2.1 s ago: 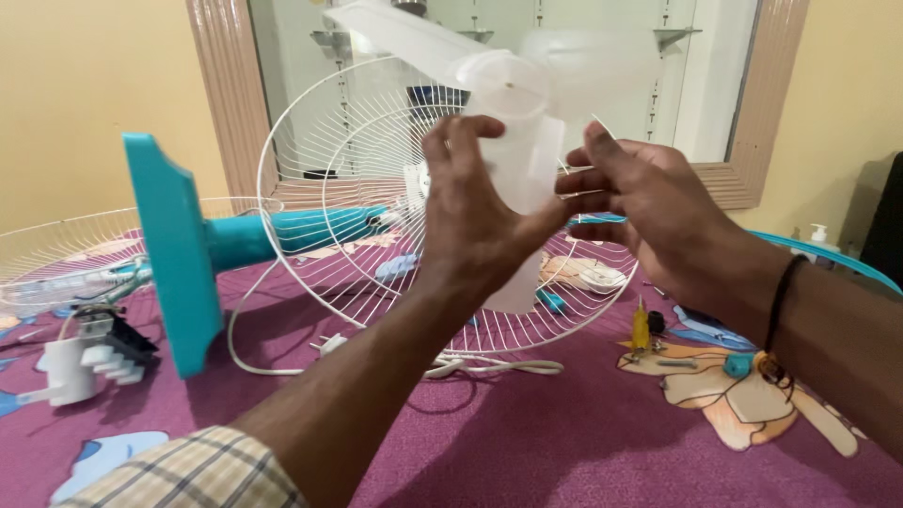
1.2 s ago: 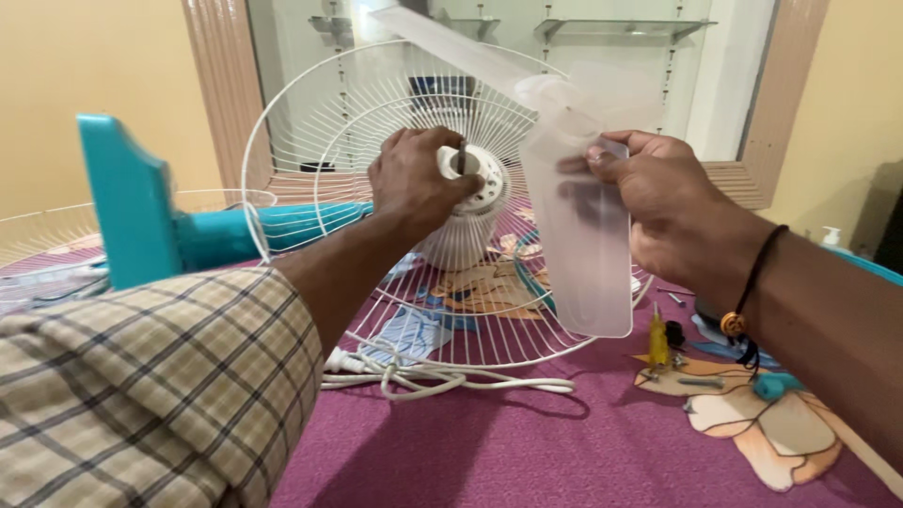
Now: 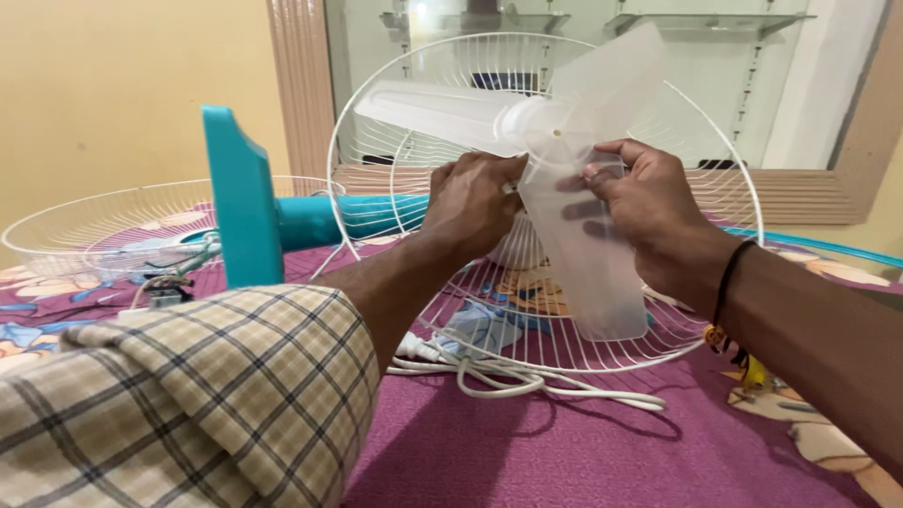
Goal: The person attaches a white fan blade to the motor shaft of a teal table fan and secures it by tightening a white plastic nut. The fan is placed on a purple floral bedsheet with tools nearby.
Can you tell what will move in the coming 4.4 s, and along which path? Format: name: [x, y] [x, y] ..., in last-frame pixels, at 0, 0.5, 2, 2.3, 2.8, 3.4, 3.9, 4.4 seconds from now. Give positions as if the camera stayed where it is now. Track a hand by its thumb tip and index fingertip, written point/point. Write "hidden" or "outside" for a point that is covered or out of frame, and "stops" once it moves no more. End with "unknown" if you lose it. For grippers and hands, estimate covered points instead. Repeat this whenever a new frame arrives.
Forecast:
translucent white fan blade: [556, 137] [554, 137] [547, 161] [546, 159] [534, 154] [527, 157] stops
white plastic nut: [695, 286] [695, 286] [695, 286] [695, 286] [695, 286] [695, 286] [737, 295] [796, 271]
left hand: [523, 197]/[539, 170] [526, 203]/[524, 155] [547, 152]/[538, 151] [534, 147]/[535, 140] [523, 150]/[521, 148] [652, 160]/[651, 139] [663, 247]/[665, 217] [645, 217]/[641, 199]
right hand: [587, 169]/[576, 161] [585, 170]/[576, 166] [551, 204]/[550, 210] [650, 203]/[647, 205] [747, 283]/[747, 266] [704, 294]/[721, 271] [696, 301]/[704, 286] [770, 280]/[763, 280]

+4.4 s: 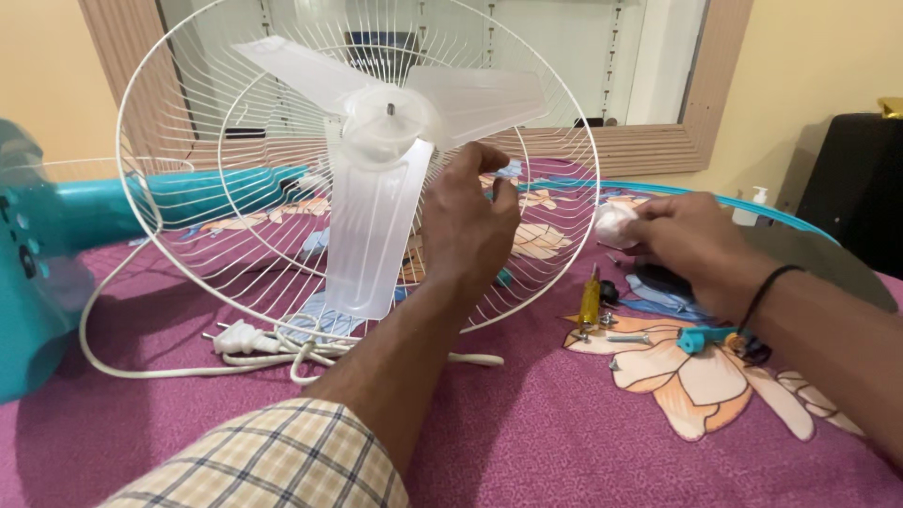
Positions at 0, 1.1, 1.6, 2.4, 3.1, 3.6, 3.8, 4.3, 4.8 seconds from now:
translucent white fan blade: [387, 123] [387, 123] [387, 123] [387, 123] [387, 123] [370, 136] [360, 136] [360, 147] [355, 147]
white plastic nut: [615, 224] [565, 167] [499, 149] [510, 180] [545, 216] [546, 227] [540, 238] [540, 255] [546, 178]
teal table fan with white wire guard: [219, 195] [219, 195] [219, 195] [219, 195] [221, 195] [179, 207] [159, 212] [147, 215] [107, 220]
left hand: [505, 183]/[501, 165] [539, 151]/[544, 159] [487, 126]/[491, 139] [312, 100]/[315, 93] [177, 175]/[89, 163] [95, 182]/[41, 181] [70, 186]/[20, 180] [59, 203]/[4, 182] [131, 137]/[83, 97]
right hand: [618, 234]/[614, 235] [600, 155]/[583, 167] [528, 152]/[548, 99] [515, 181]/[528, 174] [560, 199]/[553, 218] [565, 209]/[560, 242] [555, 208]/[547, 241] [558, 239]/[550, 272] [549, 166]/[567, 169]

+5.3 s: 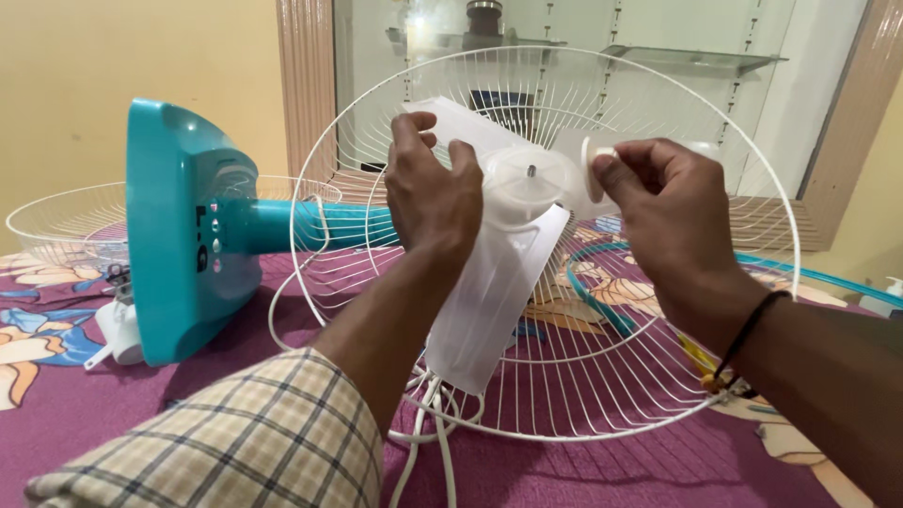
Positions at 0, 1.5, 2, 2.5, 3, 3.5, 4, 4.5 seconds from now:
white plastic nut: [597, 168] [522, 161] [518, 167] [524, 159] stops
left hand: [456, 151]/[428, 126] [523, 192]/[480, 154] [503, 189]/[474, 157] [524, 171]/[519, 146] [545, 173]/[506, 156] [535, 181]/[498, 114] [526, 178]/[490, 119] [538, 180]/[505, 161]
right hand: [598, 156]/[595, 160] [522, 160]/[552, 83] [519, 172]/[516, 142] [522, 169]/[545, 99] [585, 166]/[606, 93] [588, 218]/[593, 190] [593, 230]/[592, 204] [593, 232]/[593, 209]

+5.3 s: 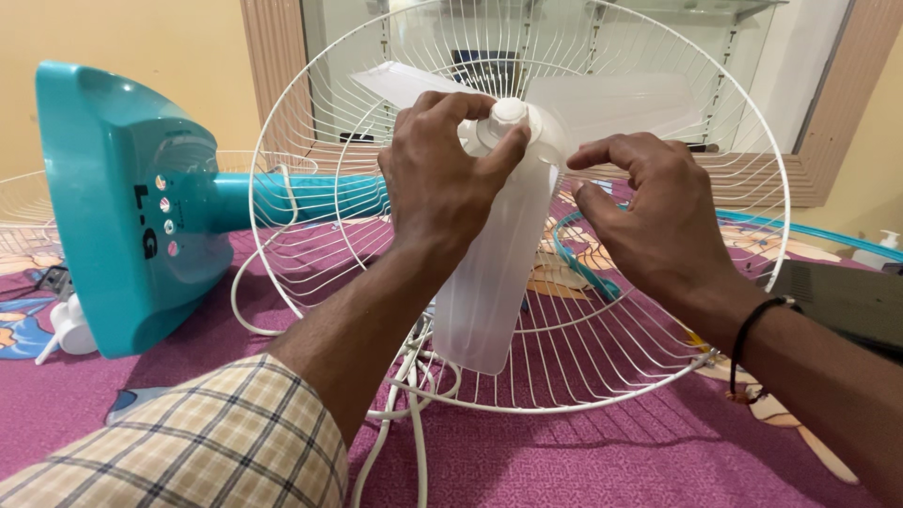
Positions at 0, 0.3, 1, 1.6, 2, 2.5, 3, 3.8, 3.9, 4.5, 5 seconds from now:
left hand: [523, 135]/[486, 113] [515, 129]/[473, 74] [520, 132]/[457, 47] [517, 136]/[466, 68] [529, 135]/[487, 91] [537, 127]/[492, 110] [539, 139]/[477, 111] [534, 139]/[483, 114] [538, 135]/[478, 111] [518, 133]/[514, 82] [541, 133]/[491, 106]

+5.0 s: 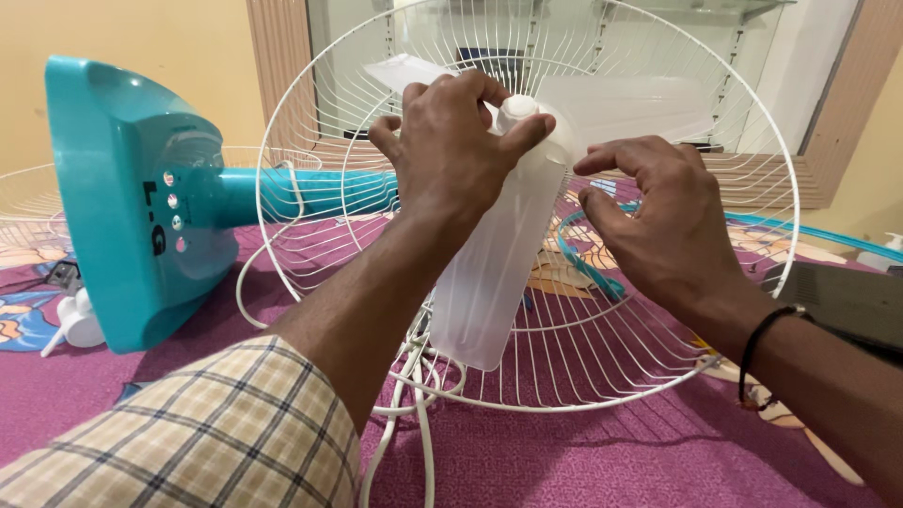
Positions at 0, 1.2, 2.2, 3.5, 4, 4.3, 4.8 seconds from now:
left hand: [548, 129]/[497, 101] [553, 129]/[498, 93] [542, 130]/[512, 97] [535, 139]/[508, 98] [516, 119]/[515, 21] [533, 119]/[531, 92] [560, 125]/[497, 105]

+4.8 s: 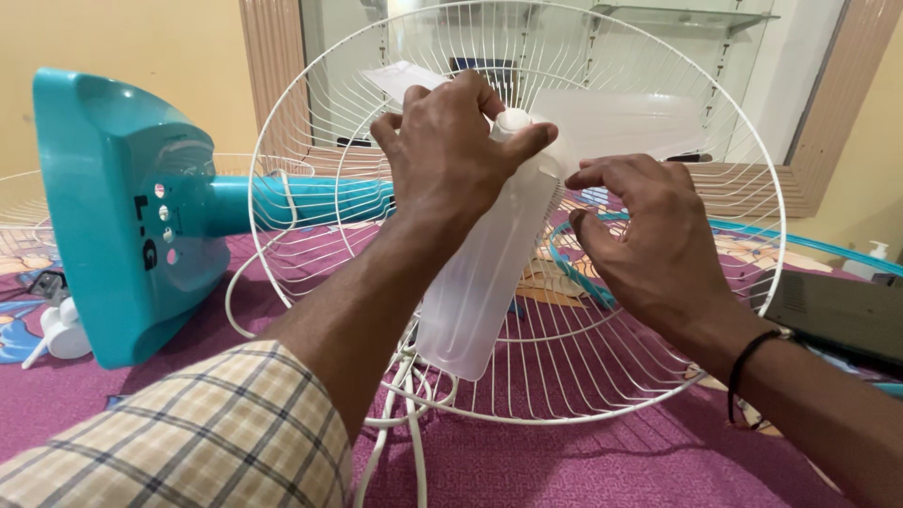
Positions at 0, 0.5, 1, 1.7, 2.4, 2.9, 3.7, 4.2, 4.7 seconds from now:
white plastic nut: [512, 126] [511, 134] [521, 142] [514, 129] [519, 147] [512, 135] [513, 136] [516, 137] [513, 130]
left hand: [553, 138]/[491, 118] [455, 105]/[504, 64] [495, 134]/[538, 126] [550, 140]/[492, 121] [497, 127]/[532, 136] [528, 146]/[500, 117] [457, 120]/[544, 73] [506, 148]/[523, 110] [541, 140]/[490, 123]

